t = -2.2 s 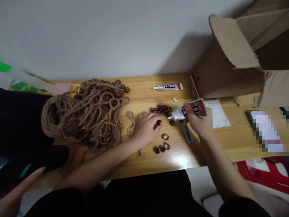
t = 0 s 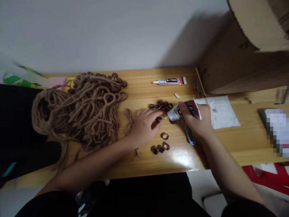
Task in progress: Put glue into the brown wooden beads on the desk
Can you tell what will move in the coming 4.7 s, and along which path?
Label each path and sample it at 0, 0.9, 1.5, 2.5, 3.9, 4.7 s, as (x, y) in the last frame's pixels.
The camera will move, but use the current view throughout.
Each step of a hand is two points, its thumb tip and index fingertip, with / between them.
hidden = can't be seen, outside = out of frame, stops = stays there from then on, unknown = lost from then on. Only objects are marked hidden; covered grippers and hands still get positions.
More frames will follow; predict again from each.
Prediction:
large B-7000 glue tube: (183, 111) (176, 115) stops
right hand: (179, 103)/(182, 116) (174, 110)/(176, 116) (176, 109)/(177, 116) (175, 109)/(177, 116) (174, 107)/(180, 118) (175, 108)/(178, 116)

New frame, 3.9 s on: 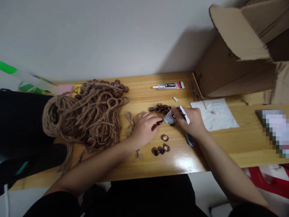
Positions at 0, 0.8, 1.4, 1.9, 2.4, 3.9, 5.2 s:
large B-7000 glue tube: (176, 116) (176, 116) (183, 110) (192, 104) (194, 104) (192, 104) (186, 107)
brown wooden bead: (159, 123) (159, 123) (159, 122) (159, 123) (160, 125) (163, 130) (163, 130)
brown wooden bead: (152, 110) (152, 110) (152, 110) (152, 110) (152, 110) (158, 114) (158, 122)
right hand: (173, 110)/(179, 120) (173, 111)/(177, 118) (178, 104)/(182, 116) (184, 97)/(187, 111) (186, 97)/(189, 112) (185, 98)/(187, 112) (180, 100)/(183, 114)

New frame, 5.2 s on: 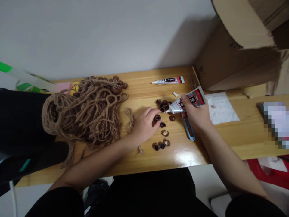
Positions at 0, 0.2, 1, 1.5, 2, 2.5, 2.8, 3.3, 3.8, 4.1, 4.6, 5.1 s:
large B-7000 glue tube: (186, 101) (186, 101) (183, 104) (182, 104) (182, 104) (182, 104) (182, 104) (181, 105) (179, 107) (179, 108) (177, 108) (176, 110)
left hand: (159, 120)/(161, 113) (159, 120)/(161, 115) (159, 120)/(162, 116) (161, 120)/(159, 116) (160, 121)/(161, 114) (162, 123)/(160, 120) (163, 123)/(160, 117) (161, 121)/(162, 119) (159, 120)/(161, 117) stops
right hand: (180, 95)/(183, 108) (180, 95)/(182, 108) (178, 97)/(181, 110) (178, 98)/(182, 112) (177, 98)/(181, 112) (177, 97)/(180, 112) (177, 98)/(181, 112) (176, 98)/(180, 113) (175, 101)/(179, 114) (174, 102)/(179, 114) (173, 103)/(179, 115) (173, 104)/(178, 114)

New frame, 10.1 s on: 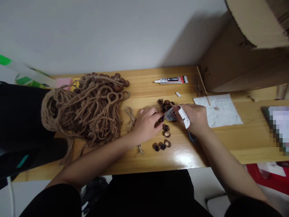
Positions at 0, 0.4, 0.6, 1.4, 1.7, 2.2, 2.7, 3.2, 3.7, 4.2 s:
large B-7000 glue tube: (177, 115) (176, 115) (176, 116) (175, 116) (176, 115) (175, 115) (178, 114) (197, 102) stops
right hand: (174, 109)/(181, 117) (173, 109)/(180, 116) (172, 110)/(180, 118) (173, 109)/(179, 117) (174, 109)/(180, 117) (173, 109)/(180, 116) (174, 108)/(181, 116) (188, 95)/(189, 109) stops

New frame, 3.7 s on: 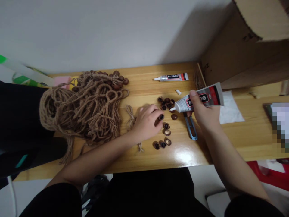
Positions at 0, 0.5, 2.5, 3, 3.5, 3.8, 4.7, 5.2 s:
large B-7000 glue tube: (199, 99) (198, 99) (208, 96) (208, 96) (208, 97) (208, 98) (213, 96) (207, 100)
brown wooden bead: (161, 117) (163, 121) hidden hidden hidden hidden hidden (167, 127)

